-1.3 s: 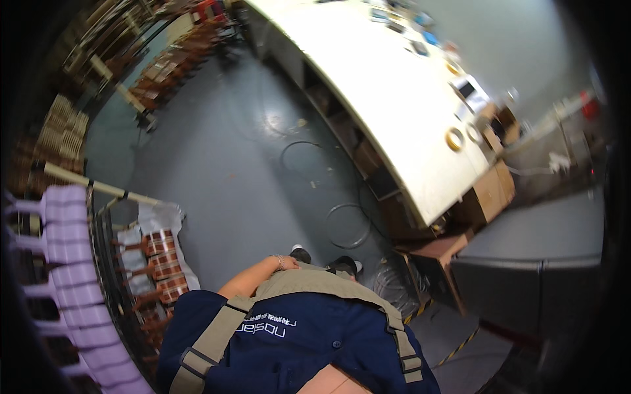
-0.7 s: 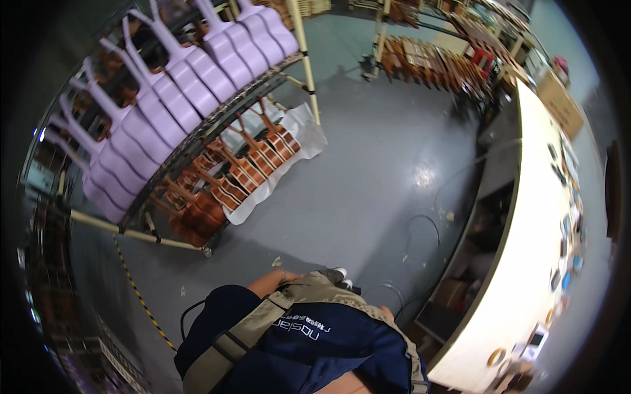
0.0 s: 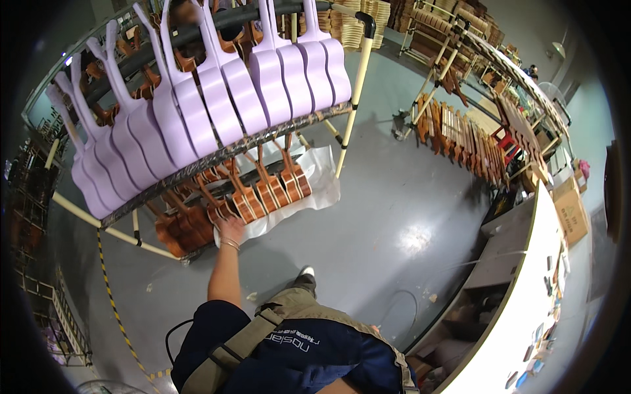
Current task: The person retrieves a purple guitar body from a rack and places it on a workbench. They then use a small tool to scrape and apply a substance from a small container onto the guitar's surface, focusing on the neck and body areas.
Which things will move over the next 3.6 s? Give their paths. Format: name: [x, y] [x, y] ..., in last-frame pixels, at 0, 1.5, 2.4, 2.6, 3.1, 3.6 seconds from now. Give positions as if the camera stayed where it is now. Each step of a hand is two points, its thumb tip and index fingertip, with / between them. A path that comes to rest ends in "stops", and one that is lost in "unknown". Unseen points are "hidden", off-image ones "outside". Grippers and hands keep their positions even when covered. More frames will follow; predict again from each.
cream tube rolling rack loaded with ukuleles: [217, 156] [235, 162] [233, 165] [236, 163] [236, 161] [236, 156]
left hand: [224, 216]/[237, 217] [177, 185]/[188, 177] stops
right hand: [362, 330]/[367, 332] [387, 286]/[389, 289] [381, 299]/[381, 303] [378, 296]/[379, 300] [371, 277]/[373, 283] [370, 289]/[370, 295]

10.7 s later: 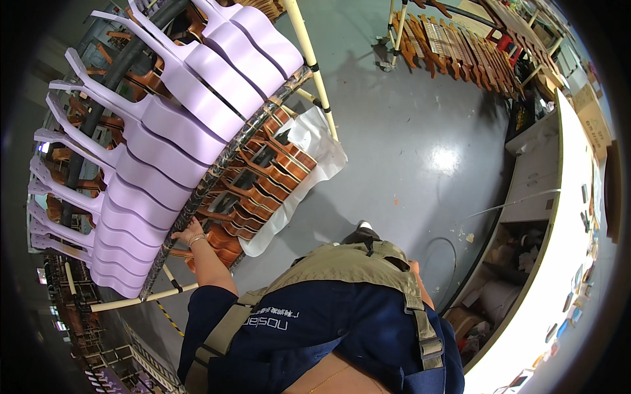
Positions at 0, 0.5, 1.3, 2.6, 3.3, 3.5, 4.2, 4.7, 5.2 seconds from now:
cream tube rolling rack loaded with ukuleles: [210, 177] [210, 178] [205, 184] [201, 194] [211, 172] [213, 172] [179, 189] [176, 172] [213, 186]
left hand: [168, 235]/[182, 221] [168, 235]/[182, 221] [169, 235]/[179, 220] [176, 228]/[184, 214] [175, 216]/[185, 206] [177, 219]/[187, 209] [181, 234]/[190, 227] [175, 238]/[184, 232] [173, 240]/[185, 245]

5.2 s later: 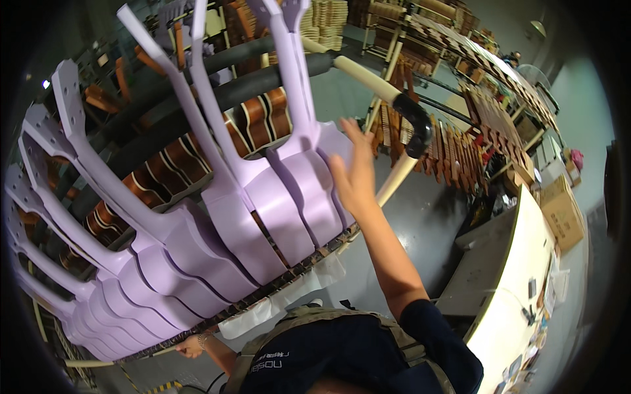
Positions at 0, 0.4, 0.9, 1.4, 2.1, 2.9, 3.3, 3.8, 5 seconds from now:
purple ukulele body: [333, 141] [343, 156] [346, 165] [348, 169] [353, 185] [416, 369] [438, 387] outside outside
cream tube rolling rack loaded with ukuleles: [232, 310] outside stops
left hand: [174, 346]/[182, 347] [182, 354]/[155, 352] [222, 328]/[187, 317] [239, 306]/[206, 283] [266, 279]/[249, 258] [428, 336]/[442, 334] [479, 333]/[478, 342] [490, 365]/[489, 367] [482, 371]/[479, 369]
right hand: [332, 156]/[349, 124] [295, 130]/[315, 115] [306, 122]/[316, 112] [303, 116]/[308, 110] [339, 137]/[345, 126] [418, 355]/[425, 341] outside outside outside

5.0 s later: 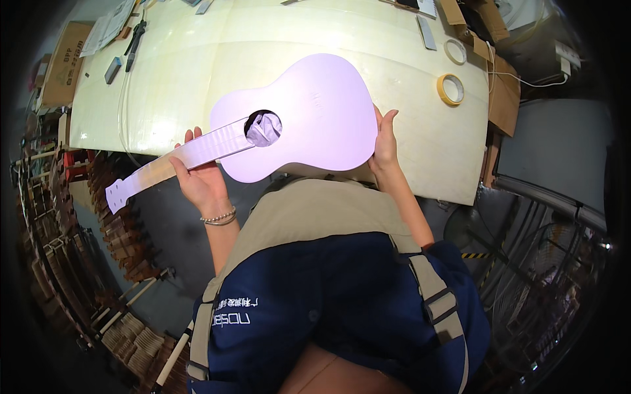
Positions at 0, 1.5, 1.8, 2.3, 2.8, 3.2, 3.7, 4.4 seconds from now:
purple ukulele body: [263, 129] [253, 118] [243, 125] [227, 139] [226, 143] [219, 151] [233, 129] [252, 99]
left hand: [168, 159]/[178, 140] [159, 171]/[167, 125] [164, 153]/[172, 134] [165, 172]/[177, 160] [161, 177]/[173, 165] [164, 181]/[174, 174] [168, 151]/[175, 143] [202, 106]/[211, 106]
right hand: [396, 108]/[361, 98] [355, 126]/[361, 105] [348, 131]/[366, 97] [329, 149]/[350, 96] [325, 150]/[343, 99] [319, 152]/[338, 99] [331, 144]/[353, 98] [339, 133]/[369, 90]

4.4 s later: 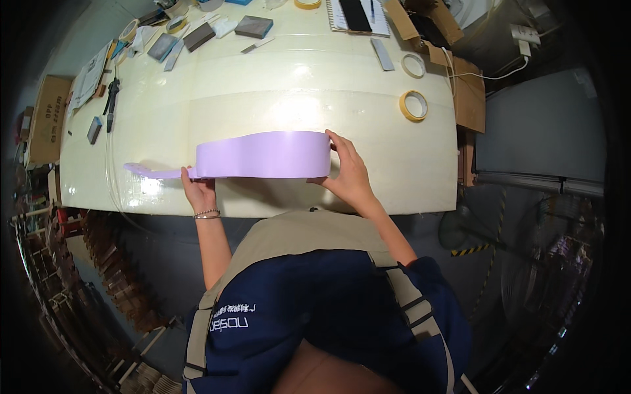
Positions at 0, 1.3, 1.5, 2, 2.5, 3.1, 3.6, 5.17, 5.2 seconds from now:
purple ukulele body: [227, 158] [219, 161] [219, 182] [225, 184] [233, 179] [241, 166] [228, 133] [235, 146] [235, 146]
left hand: [182, 167]/[190, 166] [165, 171]/[170, 161] [154, 180]/[160, 182] [152, 184]/[159, 186] [143, 204]/[168, 167] [144, 203]/[177, 160] [145, 182]/[157, 151] [160, 179]/[162, 161] [158, 181]/[162, 160]
right hand: [311, 179]/[332, 133] [352, 176]/[340, 137] [320, 186]/[331, 142] [320, 183]/[324, 157] [327, 170]/[337, 147] [335, 159]/[339, 143] [366, 129]/[342, 119] [356, 144]/[345, 128] [356, 144]/[345, 129]

